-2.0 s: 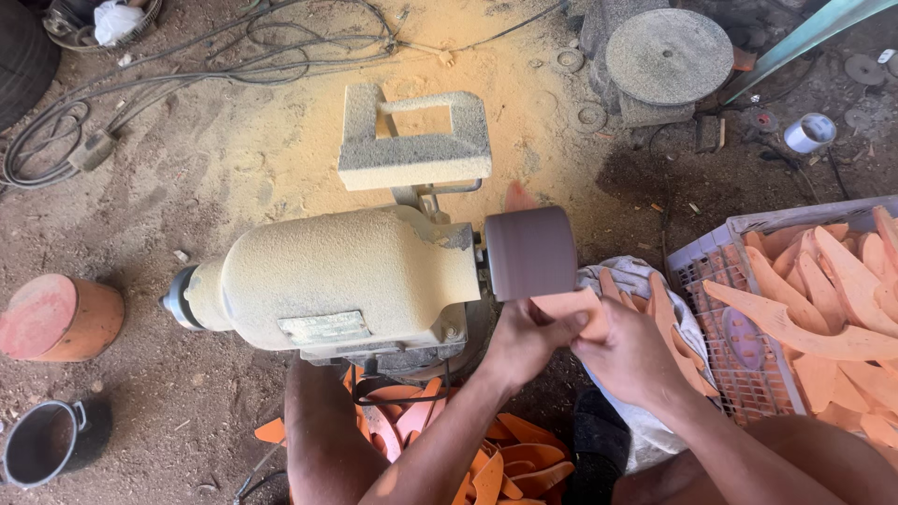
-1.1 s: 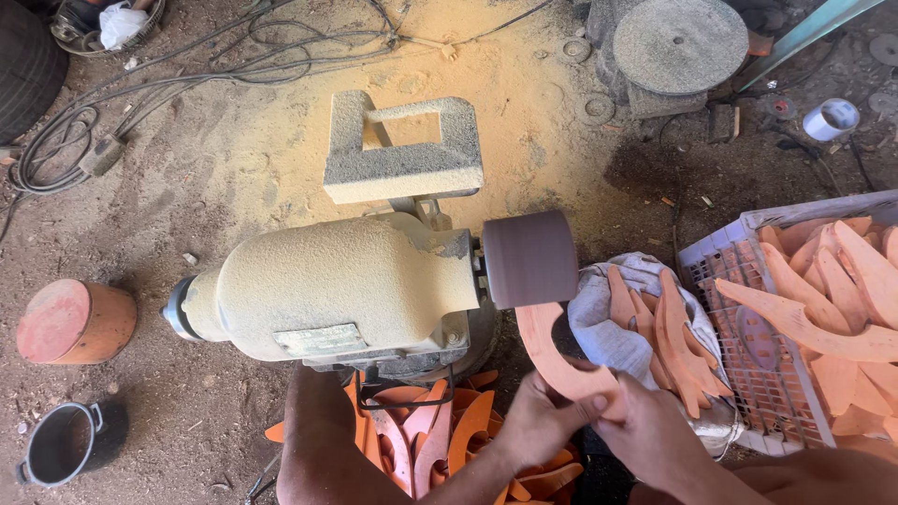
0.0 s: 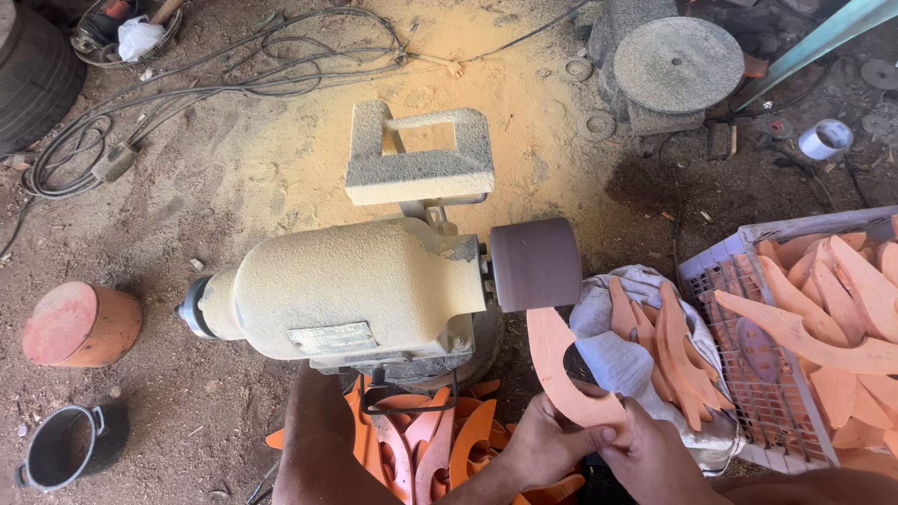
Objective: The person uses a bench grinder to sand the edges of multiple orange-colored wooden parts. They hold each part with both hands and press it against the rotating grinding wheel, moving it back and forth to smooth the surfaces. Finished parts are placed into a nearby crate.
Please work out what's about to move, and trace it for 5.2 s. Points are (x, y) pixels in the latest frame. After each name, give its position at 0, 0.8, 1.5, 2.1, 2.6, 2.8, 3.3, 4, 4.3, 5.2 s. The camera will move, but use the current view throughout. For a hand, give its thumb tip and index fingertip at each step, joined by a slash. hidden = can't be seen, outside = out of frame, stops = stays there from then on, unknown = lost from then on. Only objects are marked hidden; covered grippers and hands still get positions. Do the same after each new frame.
curved orange wooden part: (551, 359) (546, 342) (551, 356) (562, 339) (527, 320) (545, 331) (551, 338) (557, 362) (545, 330) (528, 325)
left hand: (613, 430)/(611, 396) (590, 394)/(594, 369) (574, 416)/(578, 397) (561, 407)/(553, 389) (538, 364)/(526, 344) (537, 397)/(524, 369) (547, 408)/(537, 381) (555, 446)/(543, 403) (548, 383)/(537, 361) (555, 357)/(552, 330)
right hand: (596, 437)/(598, 394) (580, 413)/(586, 383) (563, 463)/(573, 425) (559, 376)/(544, 348) (542, 336)/(533, 303) (543, 371)/(535, 323) (552, 379)/(542, 342) (552, 416)/(538, 379) (552, 354)/(543, 319) (581, 347)/(552, 304)

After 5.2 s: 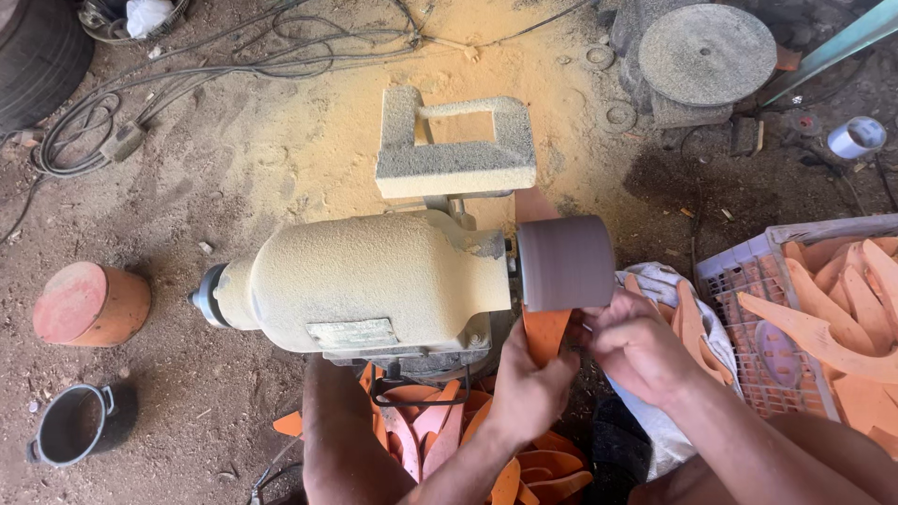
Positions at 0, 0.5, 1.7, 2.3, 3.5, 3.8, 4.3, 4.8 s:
curved orange wooden part: (544, 323) (553, 334) (567, 352) (566, 342) (562, 334) (554, 322) (572, 325) (610, 315)
left hand: (572, 356)/(570, 328) (577, 392)/(572, 351) (585, 423)/(578, 363) (581, 394)/(573, 351) (584, 403)/(578, 368) (581, 336)/(574, 325) (593, 379)/(590, 352) (591, 410)/(591, 382)
right hand: (599, 347)/(569, 301) (600, 387)/(557, 313) (607, 411)/(568, 352) (599, 393)/(565, 330) (618, 397)/(568, 316) (605, 341)/(567, 282) (626, 376)/(583, 297) (627, 352)/(631, 292)

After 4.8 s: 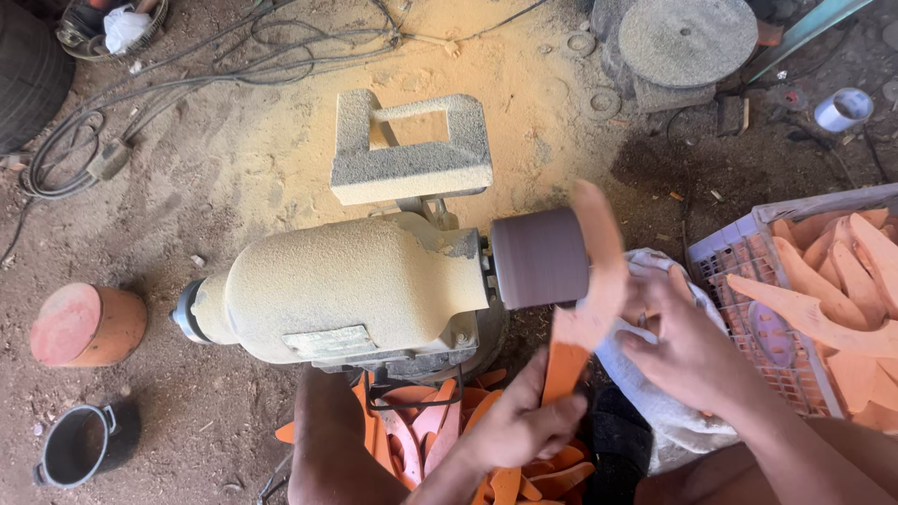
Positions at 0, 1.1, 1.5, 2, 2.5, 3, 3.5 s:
curved orange wooden part: (596, 306) (547, 321) (557, 344) (554, 321) (558, 338) (552, 371) (547, 361)
left hand: (581, 402)/(581, 373) (571, 343)/(579, 316) (590, 392)/(591, 353) (580, 353)/(585, 320) (577, 370)/(586, 352) (556, 403)/(565, 393) (555, 377)/(564, 371)
right hand: (618, 341)/(619, 281) (559, 368)/(567, 301) (581, 429)/(592, 370) (569, 383)/(581, 327) (571, 411)/(582, 357) (586, 450)/(604, 442) (554, 336)/(538, 313)

